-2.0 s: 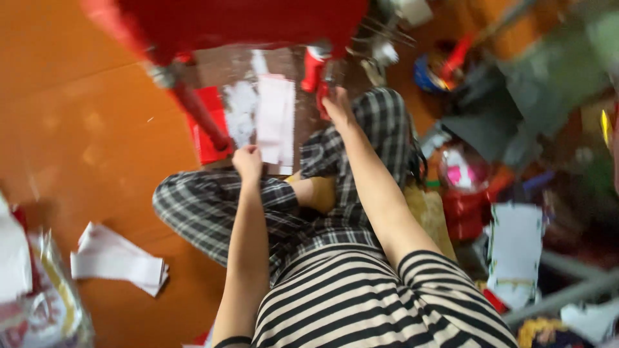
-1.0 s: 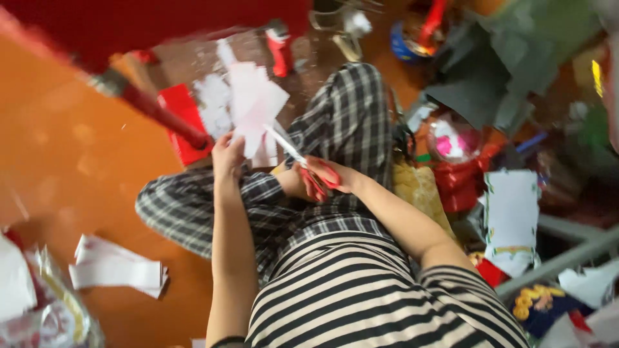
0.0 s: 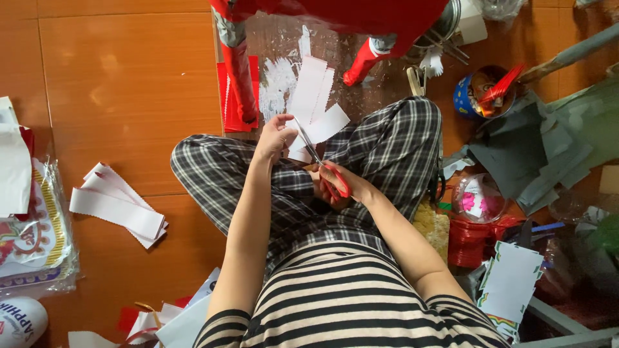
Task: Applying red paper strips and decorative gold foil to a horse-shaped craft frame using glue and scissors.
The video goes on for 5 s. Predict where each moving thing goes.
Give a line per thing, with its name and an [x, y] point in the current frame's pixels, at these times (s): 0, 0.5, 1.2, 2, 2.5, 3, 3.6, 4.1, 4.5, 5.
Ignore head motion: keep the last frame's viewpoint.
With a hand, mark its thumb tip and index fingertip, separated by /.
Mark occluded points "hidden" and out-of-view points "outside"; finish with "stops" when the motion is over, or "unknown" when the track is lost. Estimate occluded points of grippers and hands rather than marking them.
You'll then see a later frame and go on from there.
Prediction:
red-handled scissors: [320, 163] [323, 167] [461, 139] [459, 163] stops
small red paper piece with white back: hidden hidden [296, 137] [291, 119] [286, 113] [284, 110] [273, 122] [264, 115] [286, 121] [283, 124]
left hand: [296, 132]/[292, 117] [296, 134]/[293, 118] [299, 127]/[300, 125] [291, 115]/[293, 109] [286, 115]/[292, 104] [284, 125]/[284, 97] [275, 143]/[267, 100] [266, 138]/[252, 94] [285, 143]/[280, 101] [271, 146]/[276, 100]
right hand: [321, 166]/[309, 171] [319, 169]/[316, 177] [454, 142]/[465, 131] [428, 49]/[425, 53] [402, 48]/[388, 54] [402, 147]/[400, 138] [343, 164]/[335, 154] [354, 160]/[355, 156] [350, 154]/[352, 151] [425, 139]/[417, 134]

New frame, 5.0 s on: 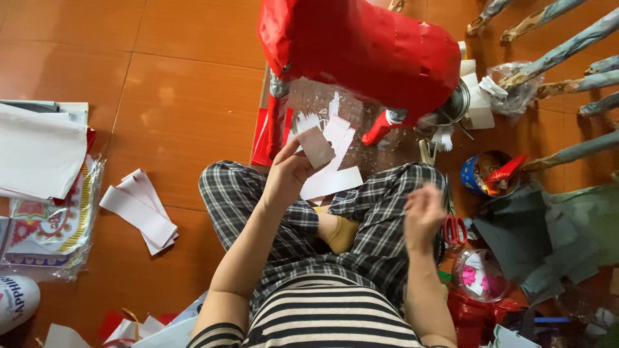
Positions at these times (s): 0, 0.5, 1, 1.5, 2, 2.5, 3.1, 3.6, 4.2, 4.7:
small red paper piece with white back: [316, 147] [321, 149] [333, 135] [316, 91] [313, 88] [311, 91] [309, 86] [308, 83] [309, 80] hidden
left hand: [304, 161]/[315, 130] [306, 152]/[319, 135] [311, 147]/[323, 136] [324, 91]/[268, 58] [308, 78]/[267, 45] [296, 76]/[259, 49] [304, 87]/[301, 76] [300, 91]/[298, 75] [307, 94]/[296, 71] [308, 97]/[295, 71]
right hand: [423, 187]/[417, 184] [451, 124]/[471, 100] [339, 126]/[345, 123] [325, 85]/[339, 84] [317, 78]/[359, 26] [312, 78]/[378, 3] [310, 79]/[376, 5] [308, 75]/[379, 1] [309, 71]/outside [305, 95]/[358, 30]

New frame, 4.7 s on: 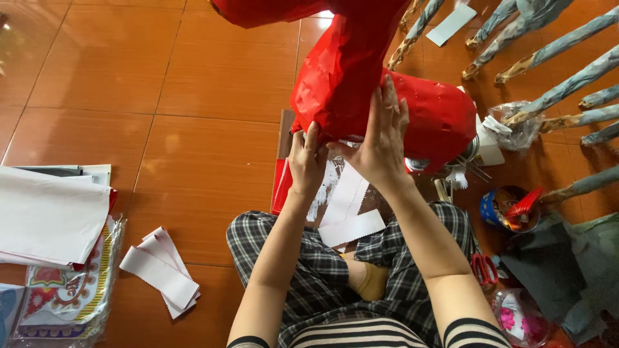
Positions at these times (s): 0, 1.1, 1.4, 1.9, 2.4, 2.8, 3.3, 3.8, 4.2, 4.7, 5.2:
red paper horse: [374, 102] [374, 102] [374, 102] [374, 102] [374, 102] [374, 102] [374, 102] [374, 102] [374, 102] [370, 116] [394, 125]
left hand: [325, 143]/[314, 122] [324, 138]/[310, 121] [322, 137]/[309, 122] [325, 137]/[309, 119] [323, 138]/[311, 119] [322, 138]/[302, 118] [299, 125]/[266, 105] [299, 102]/[280, 86] [269, 120]/[271, 113] [285, 204]/[277, 187] [309, 204]/[299, 190]
right hand: [327, 144]/[377, 88] [330, 128]/[381, 83] [328, 123]/[385, 76] [348, 126]/[371, 99] [340, 130]/[334, 124] [346, 142]/[343, 131] [395, 206]/[394, 198] [380, 212]/[379, 204] [376, 212]/[375, 205] [384, 190]/[395, 174] [385, 189]/[390, 181]

